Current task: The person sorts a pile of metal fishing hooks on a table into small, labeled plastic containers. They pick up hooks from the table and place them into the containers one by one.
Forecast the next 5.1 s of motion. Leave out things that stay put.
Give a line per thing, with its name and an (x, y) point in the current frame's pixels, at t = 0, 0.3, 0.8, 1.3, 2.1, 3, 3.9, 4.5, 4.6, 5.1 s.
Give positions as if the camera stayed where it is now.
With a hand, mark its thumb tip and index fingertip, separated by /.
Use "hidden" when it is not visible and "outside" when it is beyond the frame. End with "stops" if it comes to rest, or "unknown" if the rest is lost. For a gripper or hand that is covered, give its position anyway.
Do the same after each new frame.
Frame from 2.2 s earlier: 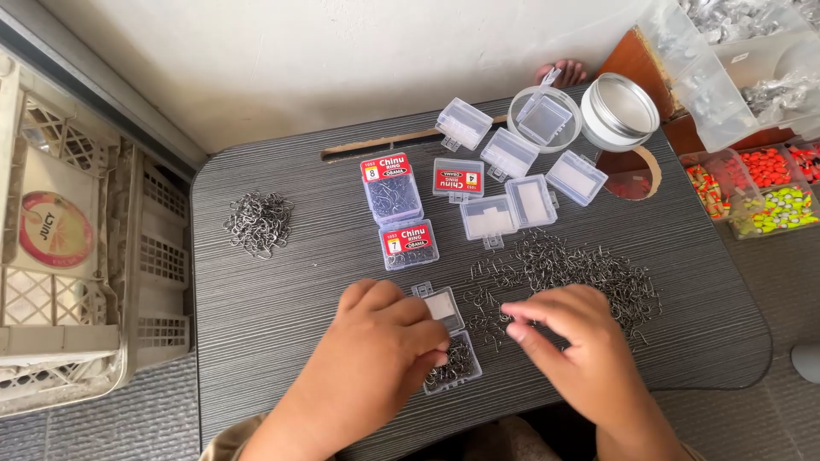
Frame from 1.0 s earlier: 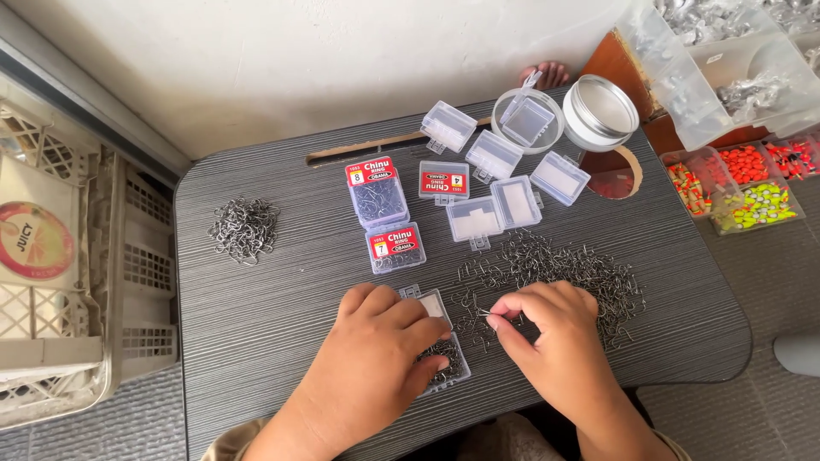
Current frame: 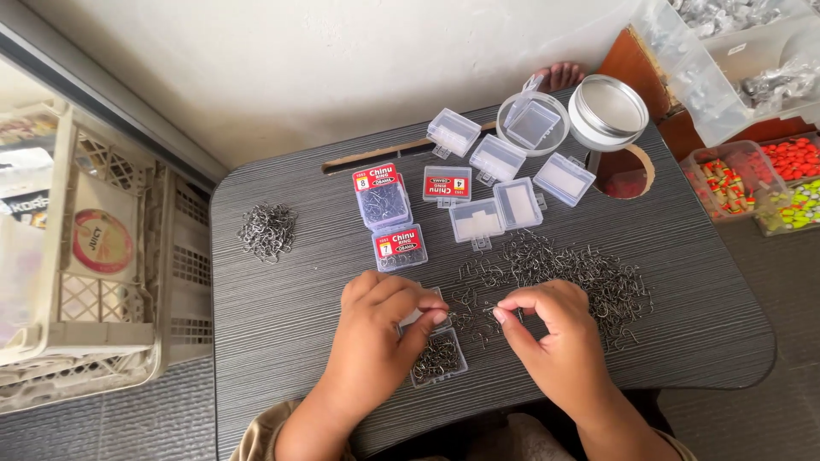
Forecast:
left hand: (440, 312)/(441, 309) (427, 341)/(427, 339) (399, 350)/(398, 345) (403, 351)/(407, 344) (498, 280)/(496, 280) (425, 326)/(425, 326) (423, 339)/(421, 345) (424, 358)/(421, 354) (428, 356)/(419, 353) (429, 334)/(431, 322)
right hand: (500, 311)/(504, 310) (499, 311)/(503, 311) (460, 361)/(460, 357) (419, 353)/(419, 337) (532, 282)/(515, 274) (489, 335)/(474, 324) (538, 309)/(531, 307) (514, 322)/(517, 319) (515, 324)/(517, 319) (524, 319)/(525, 319)

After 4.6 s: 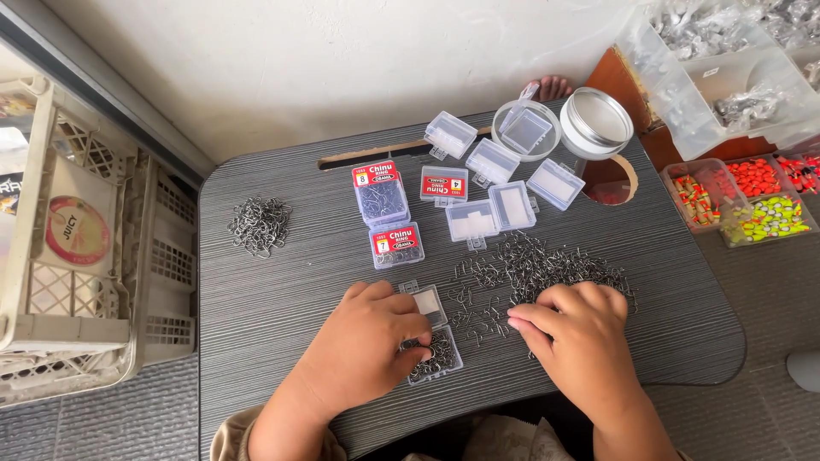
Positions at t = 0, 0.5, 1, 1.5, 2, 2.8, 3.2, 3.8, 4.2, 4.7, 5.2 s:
left hand: (428, 354)/(419, 351) (432, 331)/(433, 319) (433, 329)/(434, 315) (431, 327)/(432, 314) (430, 325)/(431, 312) (437, 333)/(441, 318) (430, 334)/(434, 314) (434, 354)/(431, 319) (439, 352)/(436, 315) (424, 325)/(419, 302) (421, 325)/(420, 303)
right hand: (513, 323)/(514, 318) (521, 318)/(522, 319) (451, 359)/(454, 357) (529, 331)/(531, 328) (511, 342)/(516, 336) (499, 341)/(501, 341) (490, 333)/(487, 328) (491, 337)/(502, 338) (493, 333)/(501, 334) (459, 363)/(462, 368) (495, 338)/(494, 336)

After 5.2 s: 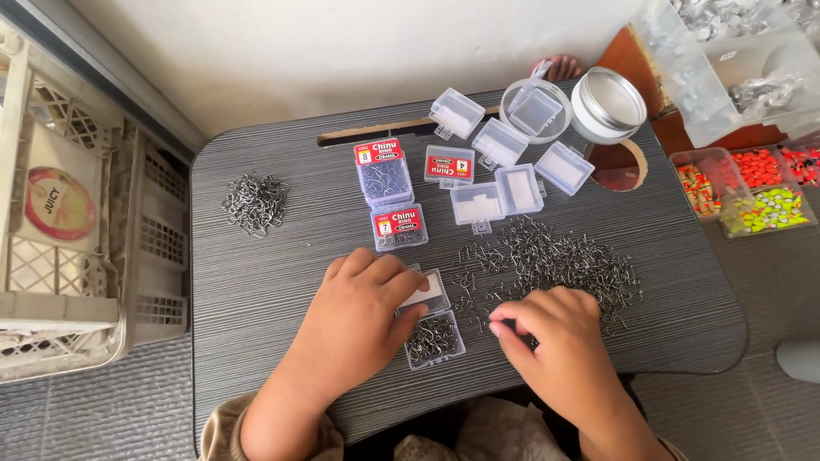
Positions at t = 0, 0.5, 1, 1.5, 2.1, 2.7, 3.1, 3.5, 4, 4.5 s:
clear plastic hook box with red size 6 label: (429, 320) (429, 320) (429, 320) (429, 320) (436, 344) (436, 333) (387, 333) (401, 297) (412, 265) (412, 258)
small clear plastic hinged box: (564, 169) (564, 169) (564, 169) (564, 169) (564, 169) (564, 169) (564, 169) (564, 169) (564, 169) (572, 153)
left hand: (422, 312)/(421, 289) (406, 288)/(402, 276) (402, 293)/(388, 282) (398, 286)/(386, 283) (438, 362)/(452, 327) (434, 348)/(431, 320) (354, 361)/(360, 335) (403, 331)/(381, 312) (417, 296)/(395, 280) (406, 318)/(381, 288)
right hand: (497, 326)/(495, 324) (484, 330)/(485, 329) (494, 325)/(495, 321) (456, 367)/(465, 342) (514, 315)/(518, 312) (513, 310)/(516, 315) (522, 317)/(524, 324) (552, 338)/(556, 345) (634, 297)/(629, 298) (527, 220)/(522, 166)

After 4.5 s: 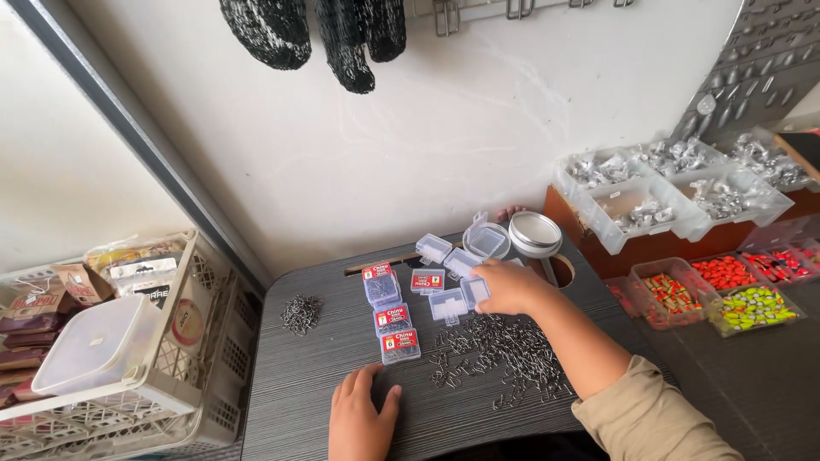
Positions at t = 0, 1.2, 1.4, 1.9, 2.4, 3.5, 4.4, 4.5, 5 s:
empty clear plastic hinged box with label: (475, 292) (428, 360) (432, 379) (409, 377) (393, 358) stops
left hand: (395, 390)/(379, 367) (435, 394)/(420, 341) (399, 365)/(419, 375) (398, 360)/(393, 375) (419, 381)/(414, 348) (427, 428)/(421, 350) (426, 438)/(425, 330) (421, 433)/(422, 323) (438, 380)/(425, 322)
right hand: (478, 310)/(473, 275) (447, 342)/(430, 353) (460, 364)/(431, 399) (511, 340)/(504, 331) (499, 363)/(476, 357) (433, 376)/(437, 359) (457, 353)/(461, 340) (461, 355)/(465, 347) (464, 349)/(463, 345)

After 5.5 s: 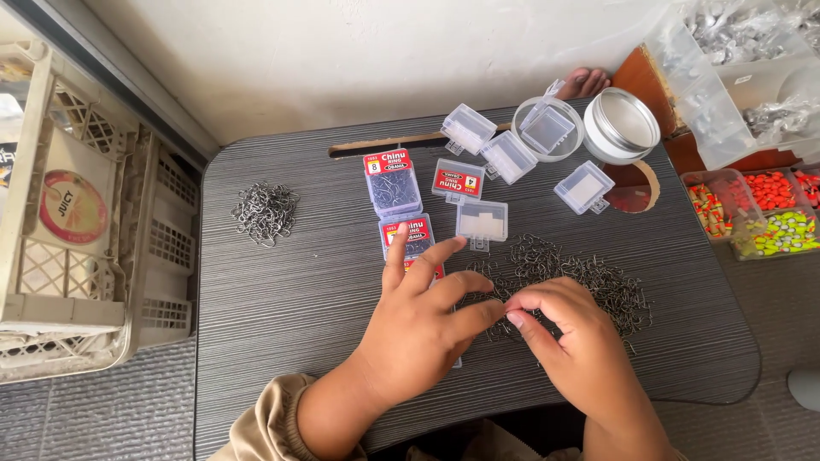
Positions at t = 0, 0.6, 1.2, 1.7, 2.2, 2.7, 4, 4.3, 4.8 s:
left hand: (485, 310)/(502, 306) (442, 316)/(442, 314) (459, 324)/(454, 300) (461, 325)/(454, 322) (434, 340)/(416, 347) (422, 335)/(413, 341) (466, 308)/(465, 302) (443, 304)/(437, 298) (436, 296)/(427, 289)
right hand: (512, 313)/(511, 311) (498, 324)/(498, 319) (501, 323)/(502, 312) (499, 328)/(498, 316) (546, 301)/(542, 286) (532, 316)/(526, 298) (518, 307)/(512, 301) (510, 312)/(509, 309) (477, 334)/(467, 323)

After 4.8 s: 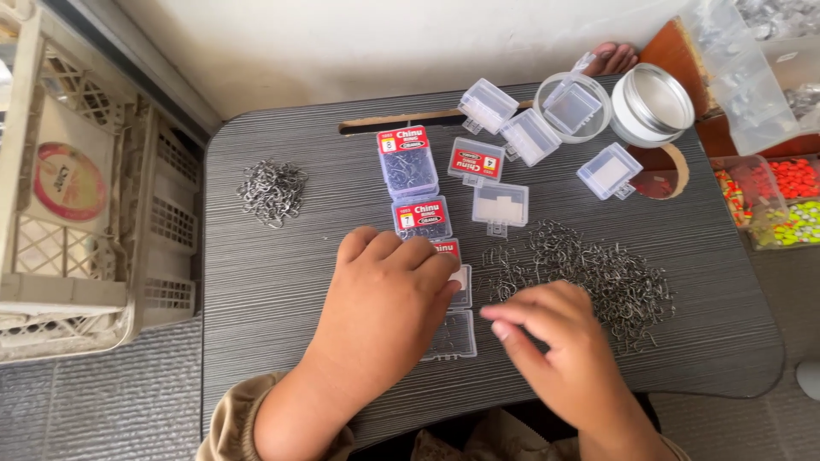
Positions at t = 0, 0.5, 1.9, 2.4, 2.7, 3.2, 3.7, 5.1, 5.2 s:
left hand: (454, 284)/(445, 277) (460, 285)/(450, 278) (506, 300)/(498, 295) (442, 322)/(433, 326) (448, 328)/(441, 314) (500, 307)/(513, 301) (487, 308)/(502, 308) (462, 278)/(455, 285) (455, 279)/(454, 287)
right hand: (496, 324)/(485, 313) (509, 314)/(517, 300) (527, 305)/(523, 301) (526, 302)/(517, 291) (525, 305)/(517, 294) (525, 314)/(517, 313) (521, 311)/(511, 305) (456, 353)/(464, 339) (463, 343)/(459, 332)

